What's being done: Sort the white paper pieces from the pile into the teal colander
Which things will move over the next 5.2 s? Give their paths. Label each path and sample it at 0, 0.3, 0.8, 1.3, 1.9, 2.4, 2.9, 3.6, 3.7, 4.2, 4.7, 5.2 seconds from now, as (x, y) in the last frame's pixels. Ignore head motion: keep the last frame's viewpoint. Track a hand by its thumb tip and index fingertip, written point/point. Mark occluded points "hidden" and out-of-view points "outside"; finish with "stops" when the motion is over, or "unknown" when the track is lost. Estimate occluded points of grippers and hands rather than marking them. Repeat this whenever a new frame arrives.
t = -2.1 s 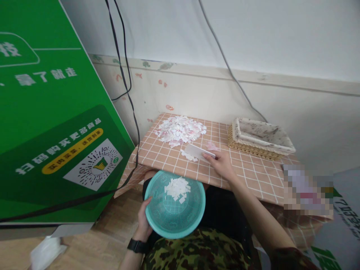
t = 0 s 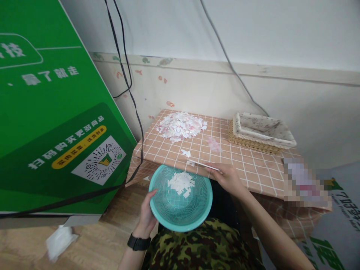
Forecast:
teal plastic colander: (181, 198) (181, 197) (180, 198) (180, 198) (180, 198) (179, 200) (178, 199) (175, 197) (175, 197) stops
white scraper card: (202, 166) (205, 157) (200, 155) (199, 159) (203, 153) (201, 148) (198, 153) (195, 161) (194, 160) (195, 155) (190, 167) (189, 159)
small bunch of white paper pieces: (187, 156) (186, 153) (184, 154) (183, 155) (184, 153) (184, 153) (183, 155) (180, 158) (179, 157) (179, 156) (176, 157) (176, 158)
left hand: (158, 191)/(161, 188) (157, 190)/(161, 187) (158, 190)/(161, 187) (159, 191)/(161, 188) (159, 191)/(162, 188) (157, 192)/(159, 190) (157, 191)/(160, 188) (153, 190)/(155, 187) (152, 189)/(155, 187) (151, 188)/(154, 186) stops
right hand: (210, 170)/(204, 166) (211, 163)/(208, 159) (207, 159)/(204, 156) (205, 163)/(201, 159) (209, 156)/(205, 153) (207, 152)/(203, 149) (205, 155)/(202, 153) (202, 164)/(197, 162) (200, 164)/(195, 161) (202, 159)/(198, 156) (199, 167)/(195, 165) (195, 163)/(190, 161)

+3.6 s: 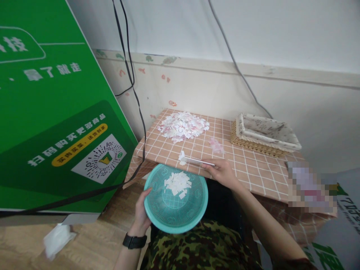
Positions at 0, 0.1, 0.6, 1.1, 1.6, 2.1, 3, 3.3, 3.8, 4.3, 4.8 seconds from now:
white scraper card: (198, 162) (197, 161) (198, 155) (193, 168) (192, 160) (194, 157) (174, 142) (178, 141) (180, 147) (156, 159) (194, 149)
right hand: (205, 165)/(200, 163) (203, 165)/(198, 162) (205, 160)/(201, 157) (202, 168)/(198, 166) (198, 164)/(193, 161) (200, 161)/(194, 158) (180, 144)/(177, 142) (185, 145)/(183, 143) (185, 149)/(182, 147) (163, 170)/(155, 163) (200, 162)/(194, 151)

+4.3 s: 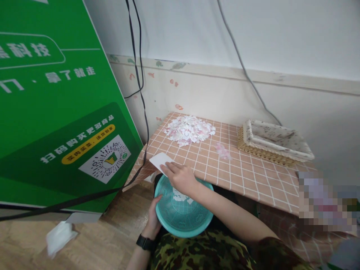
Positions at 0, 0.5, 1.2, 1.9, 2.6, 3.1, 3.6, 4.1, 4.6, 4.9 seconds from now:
white scraper card: (163, 163) (201, 154) (199, 146) (214, 146) (194, 143) (193, 143) (191, 145) (194, 147) (199, 147) (203, 147)
small bunch of white paper pieces: hidden hidden (184, 143) (184, 143) (183, 143) (180, 148) (180, 151) (182, 152) stops
right hand: (169, 175)/(161, 167) (207, 167)/(200, 156) (203, 159)/(198, 149) (218, 151)/(217, 144) (201, 145)/(198, 143) (198, 141)/(199, 144) (199, 142)/(200, 147) (200, 145)/(200, 149) (206, 144)/(208, 150) (209, 144)/(212, 150)

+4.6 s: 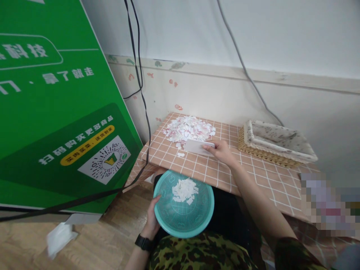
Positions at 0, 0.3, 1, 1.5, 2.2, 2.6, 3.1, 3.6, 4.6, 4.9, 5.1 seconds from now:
white scraper card: (199, 148) (203, 148) (197, 150) (193, 152) (204, 153) (203, 155) (204, 154) (202, 150) (198, 152) stops
small bunch of white paper pieces: (181, 154) (181, 154) (184, 157) (185, 160) stops
right hand: (205, 145)/(208, 151) (209, 145)/(212, 151) (203, 150)/(203, 154) (200, 152)/(197, 153) (209, 150)/(211, 154) (208, 151)/(211, 156) (209, 151)/(212, 155) (208, 149)/(209, 153) (204, 151)/(205, 155) stops

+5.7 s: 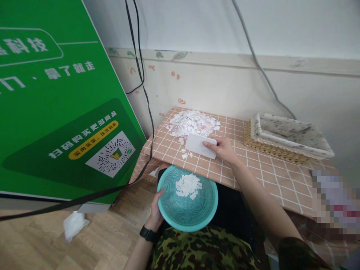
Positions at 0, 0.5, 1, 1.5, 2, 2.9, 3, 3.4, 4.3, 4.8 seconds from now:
white scraper card: (201, 146) (197, 145) (195, 145) (191, 149) (200, 152) (201, 153) (201, 153) (199, 150) (192, 148) (189, 149)
right hand: (206, 144)/(206, 147) (203, 143)/(206, 149) (200, 142)/(201, 148) (198, 152)/(195, 152) (207, 155)/(201, 152) (210, 157)/(203, 154) (208, 155)/(203, 152) (206, 151)/(200, 149) (199, 149)/(196, 150) (193, 151)/(194, 155)

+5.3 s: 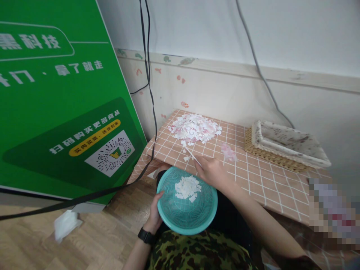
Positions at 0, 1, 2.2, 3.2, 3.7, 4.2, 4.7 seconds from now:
teal plastic colander: (187, 201) (182, 200) (181, 197) (190, 205) stops
white scraper card: (193, 156) (196, 157) (204, 149) (196, 147) (197, 145) (195, 142) (194, 141)
left hand: (164, 192)/(168, 191) (158, 188)/(162, 186) (156, 184)/(160, 182) (166, 193)/(171, 193) stops
right hand: (198, 163)/(194, 160) (204, 161)/(199, 159) (212, 153)/(208, 152) (203, 148)/(201, 148) (202, 144)/(202, 148) (201, 145)/(199, 145) (200, 143)/(200, 144)

